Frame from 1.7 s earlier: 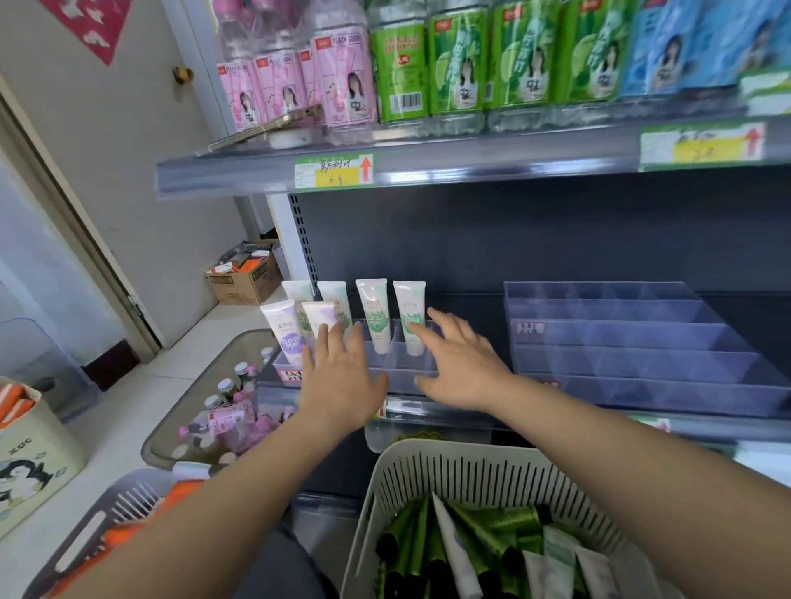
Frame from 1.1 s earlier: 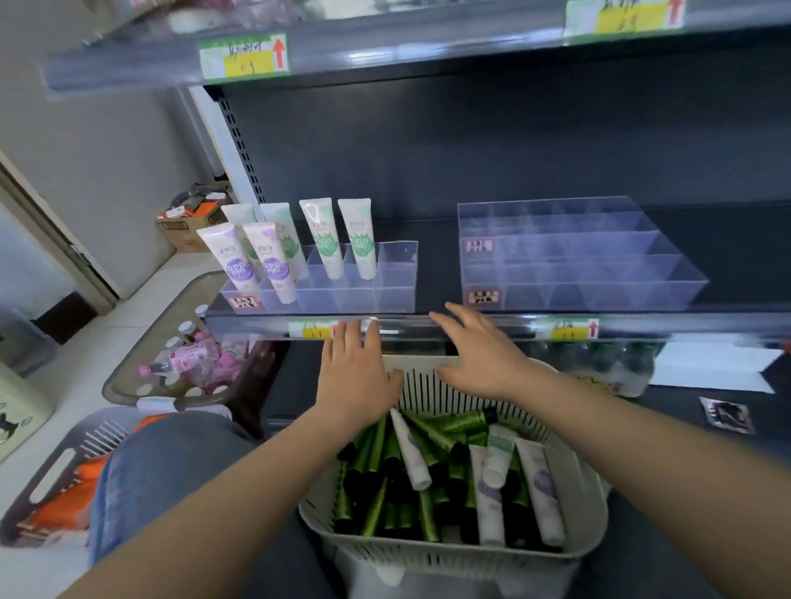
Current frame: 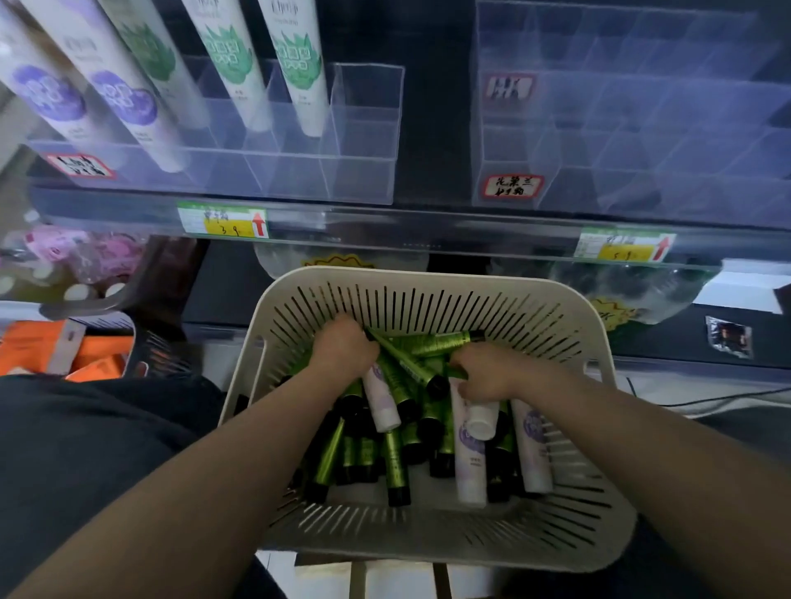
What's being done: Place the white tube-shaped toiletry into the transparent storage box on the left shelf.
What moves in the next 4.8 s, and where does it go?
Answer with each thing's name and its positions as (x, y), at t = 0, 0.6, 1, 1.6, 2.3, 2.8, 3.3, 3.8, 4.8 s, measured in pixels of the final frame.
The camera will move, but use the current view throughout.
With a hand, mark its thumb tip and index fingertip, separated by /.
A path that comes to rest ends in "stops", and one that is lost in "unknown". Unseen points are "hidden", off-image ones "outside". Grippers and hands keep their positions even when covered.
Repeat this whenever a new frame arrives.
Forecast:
white tube with purple label: (378, 393) (376, 387) (377, 381) (362, 368) (301, 269) (258, 172) (223, 66) (246, 96) (261, 132)
white tube with purple label: (470, 447) (469, 442) (470, 456) (471, 471) (337, 312) (226, 130) outside (207, 7) (227, 63)
left hand: (370, 343)/(356, 333) (367, 340)/(357, 337) (369, 344)/(360, 335) (345, 345)/(346, 337) (240, 217)/(264, 199) (121, 53)/(164, 41) outside outside outside
right hand: (459, 386)/(465, 383) (459, 391)/(456, 380) (452, 403)/(441, 384) (445, 403)/(442, 392) (352, 232)/(344, 221) (267, 38)/(255, 31) outside outside outside

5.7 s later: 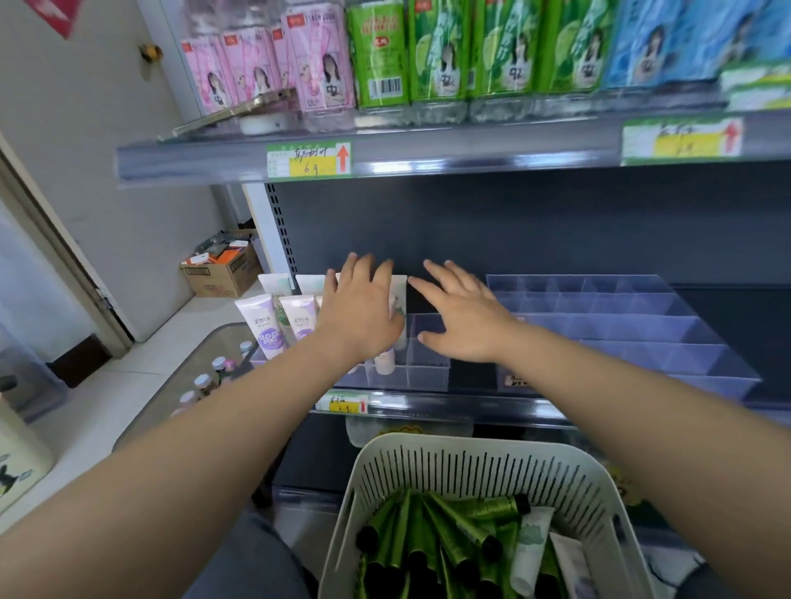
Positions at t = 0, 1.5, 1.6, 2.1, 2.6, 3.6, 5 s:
white tube with purple label: (575, 568) (575, 568) (575, 568) outside outside outside (480, 504)
white tube with green label: (530, 550) (530, 550) (540, 535) (527, 552) (526, 559) (523, 564) (497, 466)
left hand: (399, 306)/(387, 255) (549, 553)/(522, 512) (555, 561)/(536, 533) (587, 572)/(577, 570) (587, 572)/(556, 531) (578, 562)/(572, 564) (471, 446)/(480, 445)
right hand: (418, 332)/(410, 271) (553, 515)/(548, 491) (554, 517)/(551, 502) (546, 503)/(554, 517) (538, 508)/(544, 515) (537, 513)/(539, 514) (508, 431)/(498, 418)

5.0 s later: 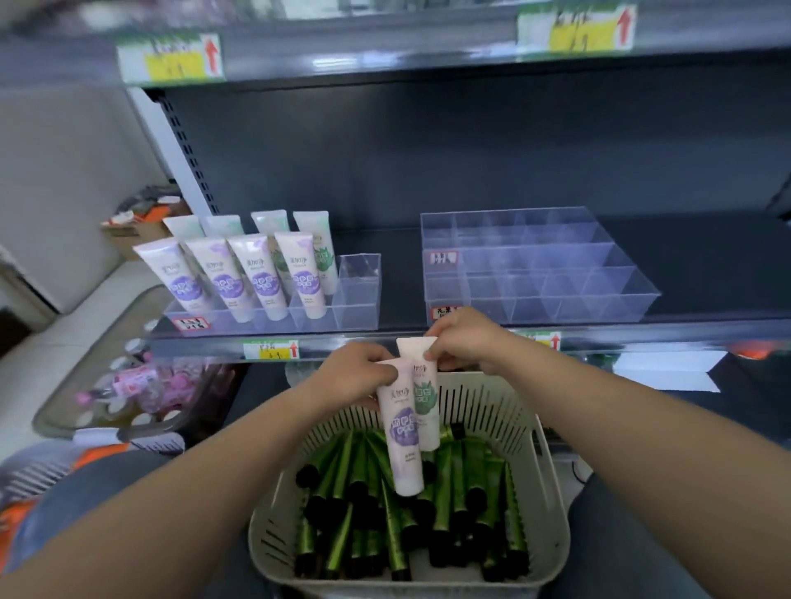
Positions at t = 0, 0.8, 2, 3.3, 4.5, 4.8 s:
white tube with purple label: (400, 426) (343, 264) (359, 269) stops
white tube with green label: (423, 393) (380, 248) (355, 219) hidden (357, 219) (357, 219)
left hand: (389, 374)/(400, 373) (323, 221)/(341, 218) (339, 235)/(348, 227) (366, 236)/(368, 195) (389, 426)/(372, 375) (381, 446)/(363, 406)
right hand: (427, 358)/(419, 346) (392, 214)/(384, 204) (368, 226)/(356, 217) (388, 223)/(391, 203) (416, 429)/(415, 382) (411, 444)/(412, 413)

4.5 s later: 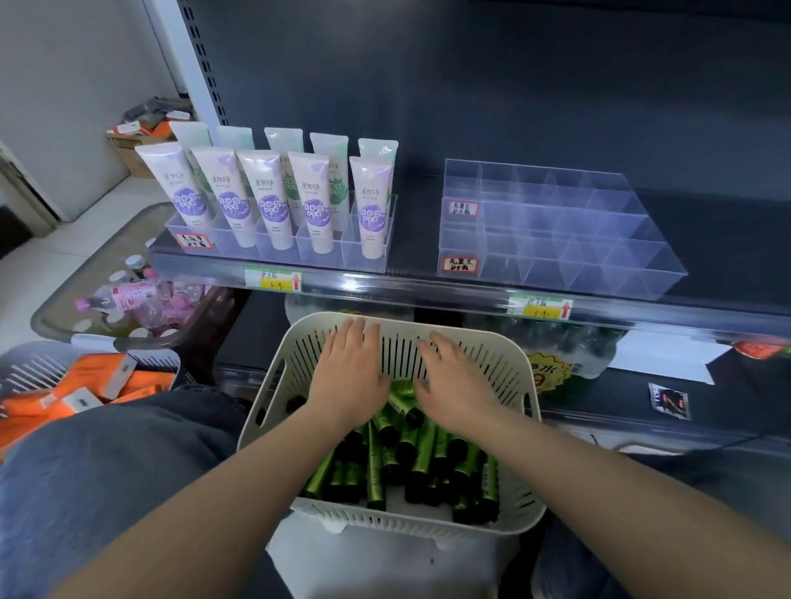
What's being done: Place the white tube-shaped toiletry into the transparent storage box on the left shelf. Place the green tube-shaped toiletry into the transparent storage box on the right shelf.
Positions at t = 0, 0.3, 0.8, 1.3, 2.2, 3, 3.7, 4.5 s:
green tube with black cap: hidden hidden hidden hidden (338, 426) (376, 400) (455, 351) (481, 191)
green tube with black cap: (402, 406) (402, 406) (402, 406) (378, 389) (398, 382) (429, 382) (484, 347) (519, 199)
left hand: (385, 370)/(374, 318) (374, 389)/(361, 350) (374, 393)/(362, 375) (359, 392)/(361, 393) (349, 406)/(346, 408) (384, 380)/(379, 375) (472, 320)/(465, 320) (522, 161)/(488, 172)
right hand: (412, 376)/(417, 331) (403, 391)/(408, 362) (386, 395)/(387, 384) (385, 395)/(385, 391) (397, 391)/(397, 393) (419, 371)/(419, 373) (476, 313)/(463, 303) (509, 178)/(514, 169)

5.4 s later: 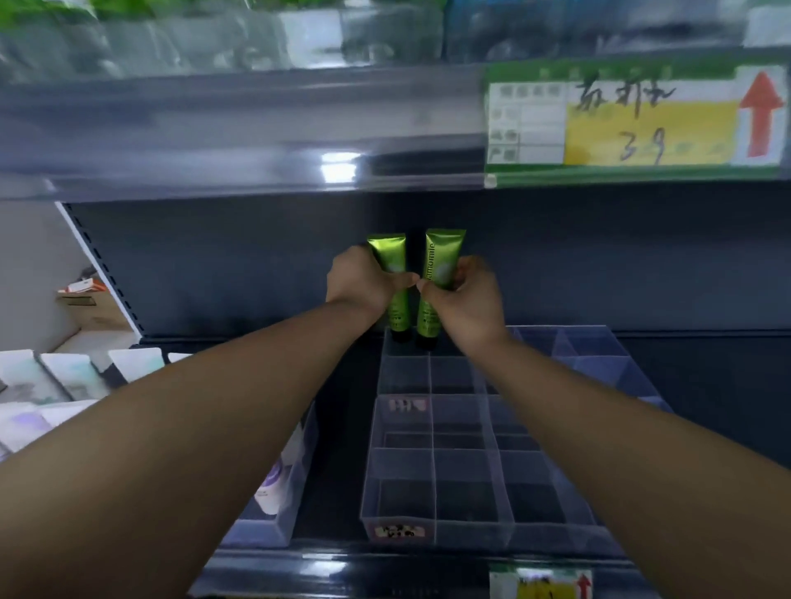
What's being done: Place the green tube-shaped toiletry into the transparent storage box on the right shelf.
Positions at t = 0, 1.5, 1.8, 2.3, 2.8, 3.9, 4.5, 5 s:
green tube with black cap: (393, 282) (391, 318) stops
green tube with black cap: (436, 284) (414, 325) (414, 325) (414, 343) stops
left hand: (420, 276)/(387, 274) (386, 305)/(386, 286) (382, 308)/(379, 278) (397, 377)/(381, 310) (369, 593)/(353, 471) outside outside outside
right hand: (415, 274)/(441, 273) (406, 326)/(425, 292) (406, 332)/(429, 276) (396, 396)/(415, 312) outside/(392, 477) outside outside outside

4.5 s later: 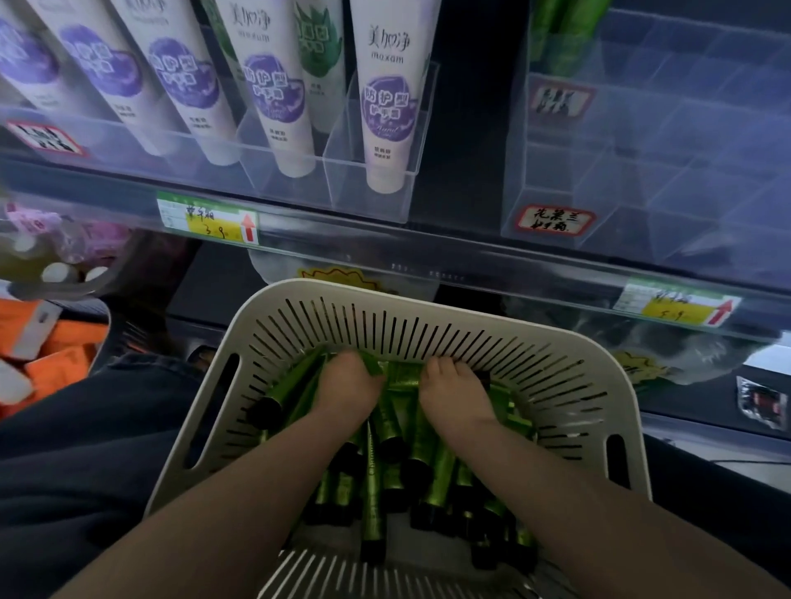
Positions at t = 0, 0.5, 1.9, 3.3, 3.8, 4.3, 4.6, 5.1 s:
green tube with black cap: (383, 414) (380, 416) (573, 412) outside outside outside outside outside
green tube with black cap: (426, 377) (421, 380) (552, 339) outside outside outside outside (663, 4)
left hand: (380, 373)/(374, 378) (381, 381)/(375, 382) (520, 299)/(523, 279) outside outside outside outside outside
right hand: (438, 388)/(432, 366) (441, 384)/(428, 366) (570, 334)/(544, 308) outside outside outside outside outside

